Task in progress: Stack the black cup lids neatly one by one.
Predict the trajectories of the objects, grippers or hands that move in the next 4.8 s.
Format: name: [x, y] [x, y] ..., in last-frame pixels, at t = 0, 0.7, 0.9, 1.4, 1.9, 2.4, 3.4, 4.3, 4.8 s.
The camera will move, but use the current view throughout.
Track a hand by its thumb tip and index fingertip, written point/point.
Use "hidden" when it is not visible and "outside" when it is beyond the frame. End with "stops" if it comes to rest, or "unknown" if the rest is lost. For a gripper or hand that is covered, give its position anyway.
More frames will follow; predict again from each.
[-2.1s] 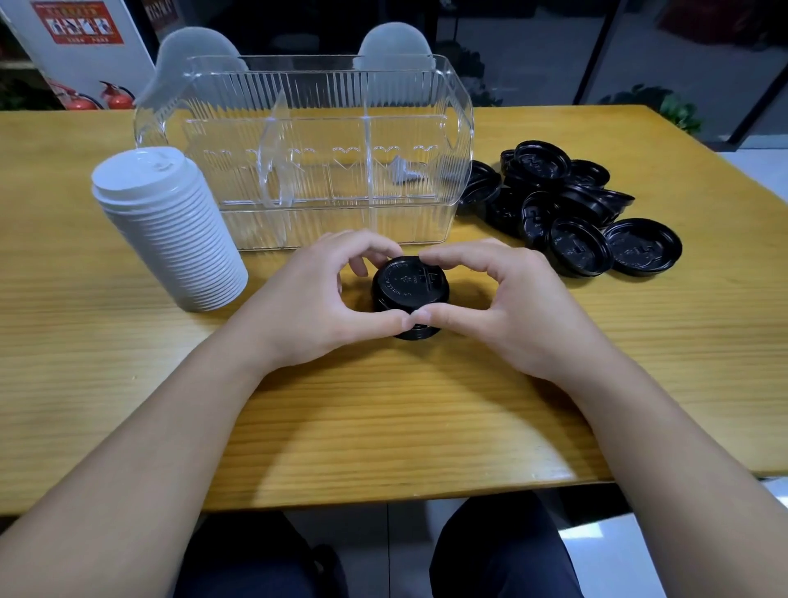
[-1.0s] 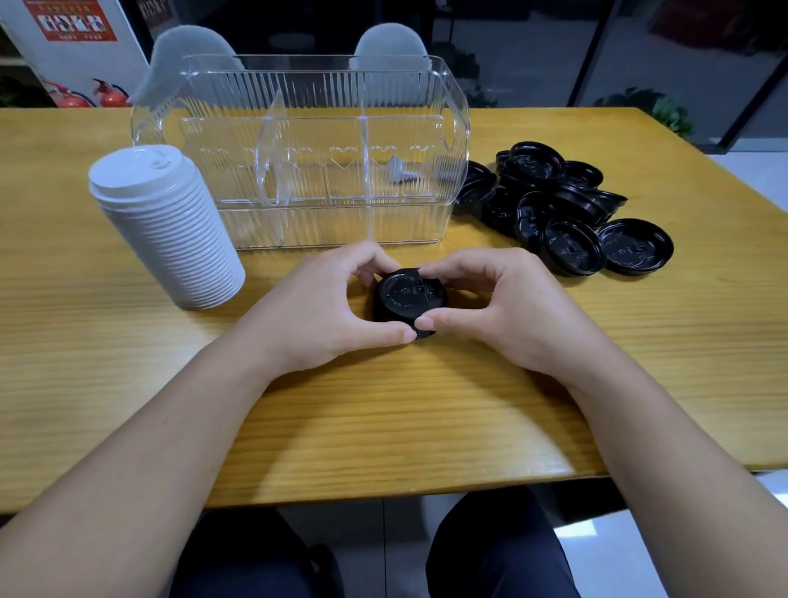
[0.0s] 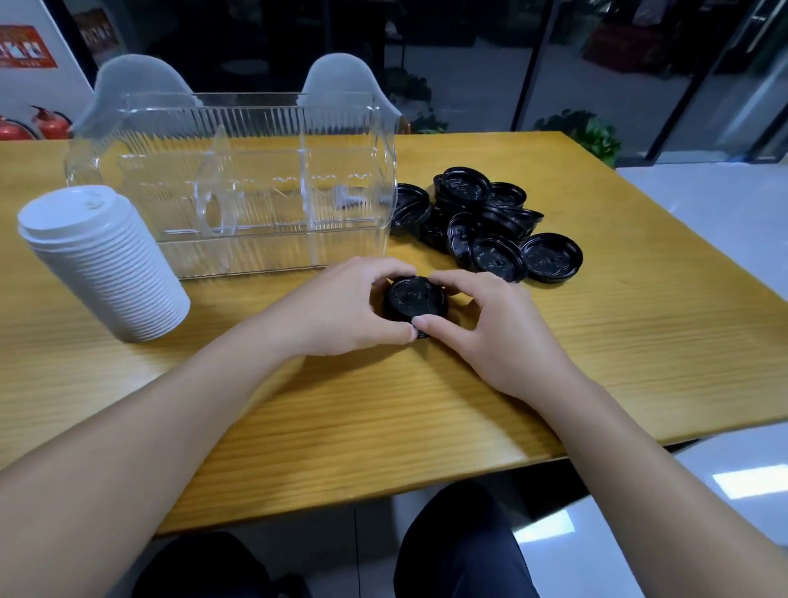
black cup lid: [496, 258] [490, 256] [477, 262] [474, 262] [442, 246] [409, 261] [414, 247] [404, 263] [405, 274]
left hand: [416, 329]/[423, 276] [411, 331]/[412, 271] [407, 335]/[411, 274] [402, 341]/[407, 283] [403, 297]/[395, 203] [406, 306]/[403, 230] [371, 259]/[384, 227] [375, 256]/[366, 208] [380, 261]/[389, 253]
right hand: [419, 320]/[429, 275] [489, 268]/[493, 276] [473, 283]/[480, 280] [473, 265]/[487, 278] [475, 222]/[468, 257] [440, 261]/[429, 251] [431, 272]/[438, 228] [400, 302]/[424, 233] [407, 302]/[422, 247]

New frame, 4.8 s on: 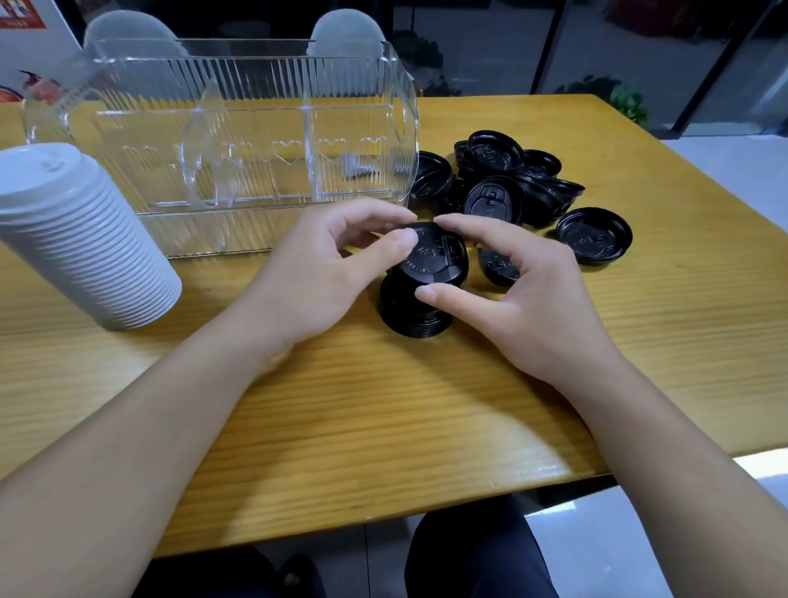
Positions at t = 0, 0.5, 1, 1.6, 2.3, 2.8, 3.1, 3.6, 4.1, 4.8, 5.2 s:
black cup lid: [430, 255] [422, 290] [422, 287] [415, 290] [418, 290] [418, 290] [418, 290] [418, 290] [418, 290] hidden hidden
black cup lid: [502, 264] [502, 264] [502, 264] [502, 264] [509, 253] [489, 248] [474, 231] [448, 244] [446, 252] [426, 294] [428, 294]
left hand: [398, 240]/[407, 229] [409, 281]/[414, 265] [425, 342]/[423, 224] [431, 342]/[415, 223] [432, 326]/[423, 251] [438, 335]/[429, 259] [446, 302]/[420, 201] [430, 294]/[427, 202] [431, 311]/[427, 206] [429, 345]/[428, 209] [428, 345]/[424, 212]
right hand: [431, 289]/[448, 223] [416, 326]/[427, 259] [425, 305]/[428, 255] [410, 312]/[433, 237] [475, 280]/[494, 267] [483, 263]/[490, 267] [503, 238]/[500, 257] [482, 257]/[476, 231] [454, 283]/[471, 218] [427, 323]/[440, 262] [428, 319]/[444, 250]

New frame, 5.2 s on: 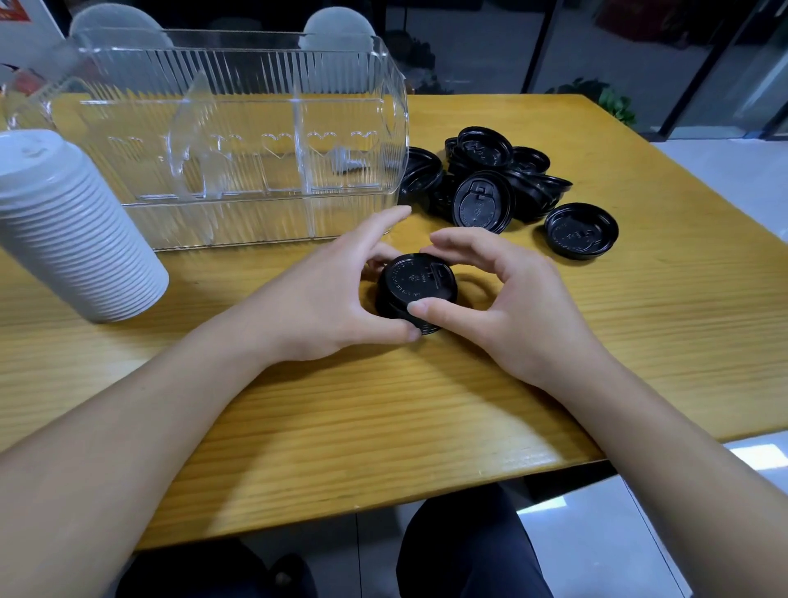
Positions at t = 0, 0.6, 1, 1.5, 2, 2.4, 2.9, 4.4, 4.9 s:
black cup lid: [481, 202] [481, 202] [478, 195] [446, 215] [417, 201] [415, 206] [404, 210] [415, 271] [411, 271]
left hand: [418, 337]/[414, 205] [427, 326]/[425, 262] [427, 329]/[425, 266] [420, 281]/[415, 229] [417, 246]/[402, 174] [419, 263]/[399, 192] [401, 263]/[397, 182] [419, 332]/[408, 182] [423, 329]/[408, 200]
right hand: [418, 311]/[434, 242] [446, 224]/[465, 232] [455, 210]/[474, 221] [446, 234]/[465, 251] [420, 257]/[446, 263] [411, 265]/[443, 278] [446, 229]/[461, 188] [435, 301]/[428, 233] [424, 305]/[424, 236]

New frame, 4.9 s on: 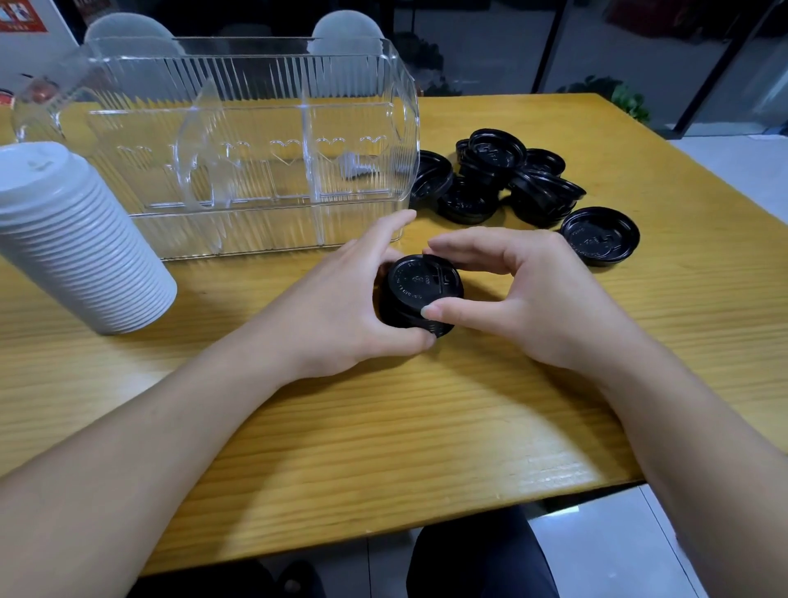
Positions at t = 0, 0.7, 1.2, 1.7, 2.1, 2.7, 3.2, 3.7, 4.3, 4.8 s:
black cup lid: [600, 234] [600, 234] [604, 231] [479, 240] [481, 241] [488, 226] [468, 208] [431, 213] [452, 251] [460, 248]
left hand: [435, 341]/[419, 207] [439, 325]/[427, 240] [446, 315]/[426, 230] [439, 320]/[428, 253] [440, 322]/[432, 257] [446, 330]/[435, 258] [431, 258]/[418, 210] [438, 274]/[412, 194] [430, 302]/[437, 193] [439, 353]/[422, 187]
right hand: [437, 317]/[436, 245] [492, 238]/[498, 226] [558, 253]/[576, 242] [470, 273]/[479, 255] [482, 265]/[483, 266] [481, 256]/[498, 259] [477, 257]/[488, 254] [456, 277]/[454, 262] [451, 287]/[479, 193] [458, 279]/[476, 208]

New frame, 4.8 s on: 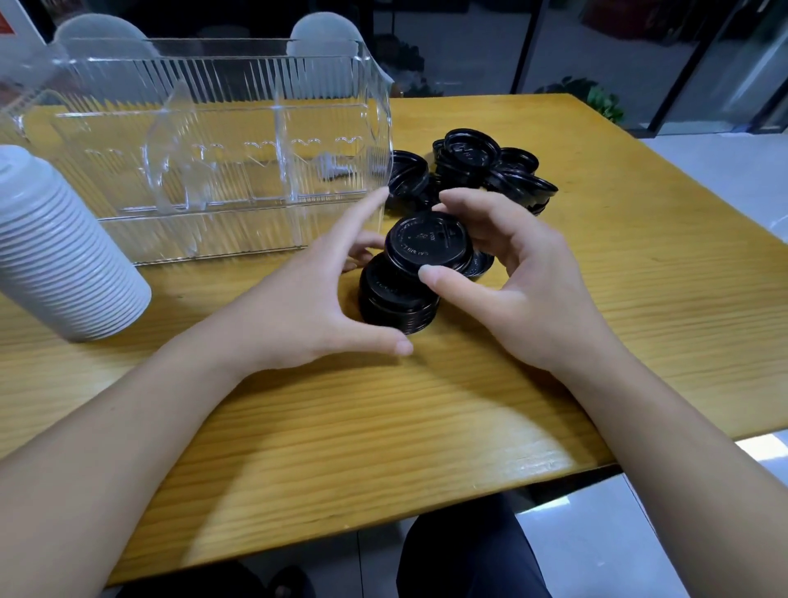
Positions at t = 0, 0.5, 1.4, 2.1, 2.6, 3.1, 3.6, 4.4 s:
black cup lid: [428, 244] [405, 279] [402, 285] [402, 285] [402, 285] [402, 285] [402, 285] hidden
black cup lid: [474, 259] [474, 259] [474, 259] [453, 246] [408, 220] [392, 211] [406, 238] [412, 259]
left hand: [415, 349]/[395, 186] [417, 338]/[398, 189] [428, 328]/[418, 230] [422, 322]/[414, 255] [404, 258]/[394, 193] [412, 267]/[386, 178] [410, 284]/[402, 181] [423, 354]/[409, 197]
right hand: [432, 275]/[448, 206] [407, 312]/[414, 242] [462, 239]/[456, 224] [456, 262]/[461, 266] [446, 255]/[449, 253] [430, 270]/[432, 257] [430, 272]/[455, 185] [423, 286]/[431, 221]

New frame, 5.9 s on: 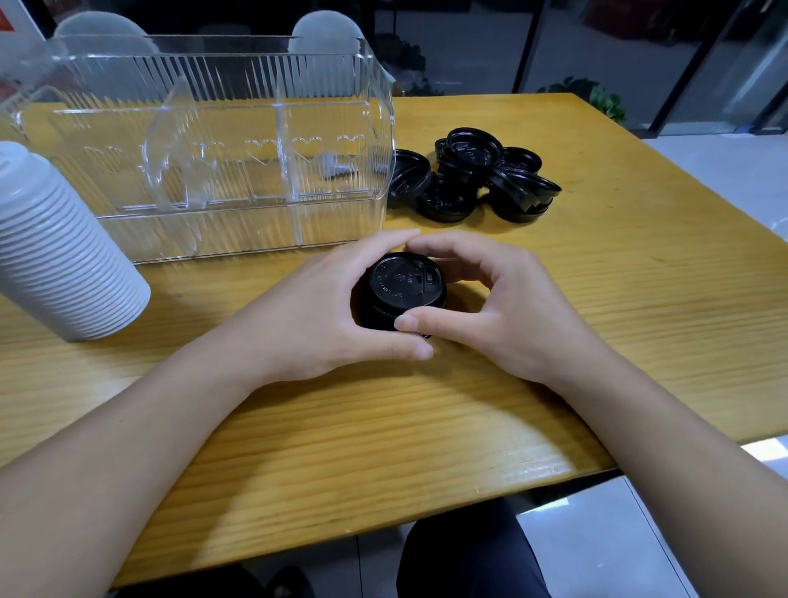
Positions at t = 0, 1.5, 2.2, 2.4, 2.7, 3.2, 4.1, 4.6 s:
black cup lid: [524, 186] [481, 208] [428, 204] [434, 193] [442, 173] [419, 235] [408, 221] [392, 262]
black cup lid: hidden [489, 224] [464, 223] stops
left hand: [431, 357]/[433, 236] [422, 331]/[415, 258] [417, 325]/[407, 252] [418, 326]/[407, 250] [412, 273]/[391, 215] [405, 294]/[398, 188] [425, 333]/[394, 180] [404, 320]/[381, 171]
right hand: [409, 320]/[415, 252] [480, 213]/[479, 209] [452, 212]/[451, 218] [472, 191]/[464, 204] [487, 172]/[472, 193] [461, 185]/[428, 231] [424, 232]/[428, 196] [407, 284]/[402, 237]

